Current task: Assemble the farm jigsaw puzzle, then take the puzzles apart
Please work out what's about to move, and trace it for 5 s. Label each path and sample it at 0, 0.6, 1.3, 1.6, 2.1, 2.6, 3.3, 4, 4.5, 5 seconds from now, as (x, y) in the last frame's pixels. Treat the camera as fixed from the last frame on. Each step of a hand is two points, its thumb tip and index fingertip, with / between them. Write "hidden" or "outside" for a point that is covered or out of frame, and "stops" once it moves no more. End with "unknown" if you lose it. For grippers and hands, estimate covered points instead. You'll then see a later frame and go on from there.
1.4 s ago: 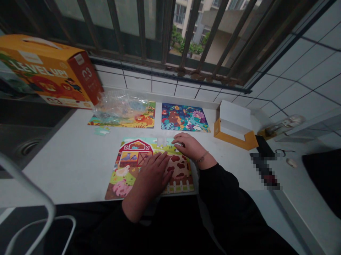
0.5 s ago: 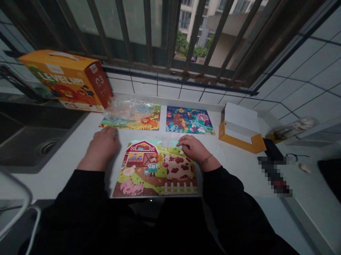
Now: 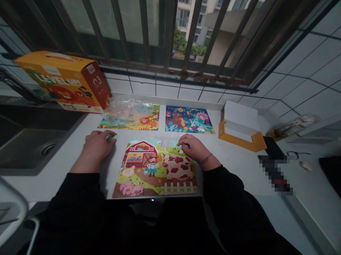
pale green puzzle piece: (133, 139) (152, 144) (161, 142) (162, 142) (161, 143) stops
right hand: (183, 145)/(178, 146) (172, 145)/(169, 140) (167, 142)/(168, 139) (167, 143)/(168, 140) (165, 142)/(166, 143) (166, 142)/(166, 141) (166, 147)/(165, 140) (159, 161)/(160, 146) (165, 159)/(168, 150) unknown

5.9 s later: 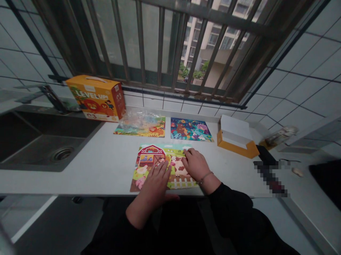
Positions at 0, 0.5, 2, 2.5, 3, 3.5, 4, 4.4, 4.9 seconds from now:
farm jigsaw puzzle: (165, 166) (167, 164) (167, 165) (167, 164) (167, 165) (167, 164) (169, 164) (169, 163) (168, 160)
left hand: (177, 197)/(172, 168) (156, 149)/(155, 150) (152, 145)/(144, 144) (151, 146)/(145, 142) (151, 145)/(145, 142) (152, 144)/(145, 142) (141, 145)/(141, 151) (145, 143)/(143, 148) (148, 139)/(141, 145)
right hand: (184, 158)/(184, 150) (185, 149)/(186, 149) (187, 150)/(188, 145) (187, 149)/(188, 144) (187, 150)/(186, 145) (187, 150)/(186, 145) (198, 145)/(197, 150) (196, 144)/(195, 149) (192, 140)/(193, 145)

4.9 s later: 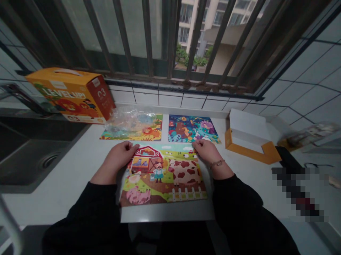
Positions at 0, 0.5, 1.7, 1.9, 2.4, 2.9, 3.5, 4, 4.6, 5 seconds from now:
farm jigsaw puzzle: (164, 172) (166, 174) stops
left hand: (139, 146)/(132, 153) (149, 149)/(148, 150) (151, 153)/(150, 148) (152, 153)/(152, 147) (152, 154)/(152, 150) (151, 152)/(150, 153) (149, 151)/(148, 155) (149, 151)/(149, 154) (148, 148)/(153, 151) (146, 147)/(151, 148)
right hand: (194, 144)/(195, 150) (193, 145)/(194, 149) (194, 144)/(194, 143) (192, 146)/(192, 145) (187, 146)/(188, 145) (190, 144)/(187, 146) (190, 147)/(189, 148) (187, 149)/(187, 149) (187, 146)/(184, 147) (185, 146)/(183, 147)

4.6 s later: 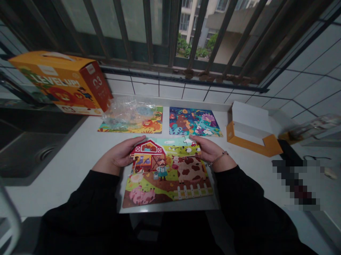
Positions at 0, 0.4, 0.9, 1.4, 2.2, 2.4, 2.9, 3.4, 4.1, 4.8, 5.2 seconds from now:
stack of sky and barn puzzle pieces: hidden hidden hidden hidden (155, 135) (154, 137) (154, 140) (153, 135) (164, 140) stops
left hand: (148, 140)/(153, 142) (146, 139)/(152, 140) (154, 140)/(155, 141) (158, 142)/(159, 140) (151, 134)/(150, 134) (156, 136)/(156, 136) (162, 149)/(163, 138) (155, 137)/(153, 130) (167, 143)/(161, 135) (164, 143)/(161, 137) (166, 140)/(162, 135)
right hand: (188, 138)/(185, 139) (187, 138)/(184, 139) (180, 144)/(180, 139) (180, 141)/(182, 137) (186, 131)/(191, 132) (186, 131)/(189, 131) (185, 132)/(190, 133) (186, 132)/(189, 134) (179, 136)/(179, 136) (177, 139)/(176, 139) (172, 145)/(172, 140)

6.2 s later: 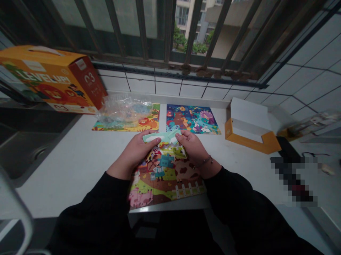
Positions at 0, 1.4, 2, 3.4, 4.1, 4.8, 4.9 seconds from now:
lime green sheep puzzle pieces: (178, 152) (184, 153) (189, 150) hidden hidden hidden hidden
left hand: (162, 139)/(159, 135) (163, 143)/(162, 140) (165, 146)/(162, 144) unknown
right hand: (175, 134)/(174, 134) (176, 136)/(175, 138) (185, 130)/(183, 133) (163, 141)/(167, 138) (170, 136)/(174, 135) stops

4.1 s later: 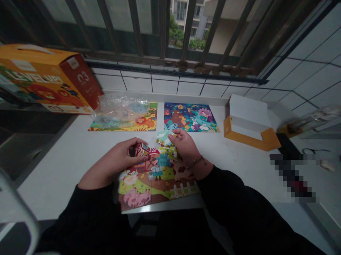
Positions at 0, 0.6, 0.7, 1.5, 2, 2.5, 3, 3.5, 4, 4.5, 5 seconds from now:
stack of sky and barn puzzle pieces: (165, 137) (165, 138) (165, 139) (161, 140) (158, 143) (157, 145) (156, 146) stops
lime green sheep puzzle pieces: hidden hidden hidden hidden hidden hidden (176, 150) (173, 144) (174, 146) (174, 146) (176, 140)
left hand: (149, 157)/(147, 146) (140, 156)/(139, 144) (142, 157)/(142, 145) (153, 152)/(151, 143) (164, 156)/(160, 133) (161, 148)/(161, 140) (159, 149)/(160, 141) (157, 147)/(157, 140) stops
right hand: (168, 135)/(171, 134) (167, 135)/(171, 135) (167, 135)/(171, 135) (164, 138)/(168, 136) (160, 141)/(165, 139) (166, 134)/(168, 139) (176, 139)/(179, 137) (180, 143)/(180, 133) (179, 141)/(179, 131) stops

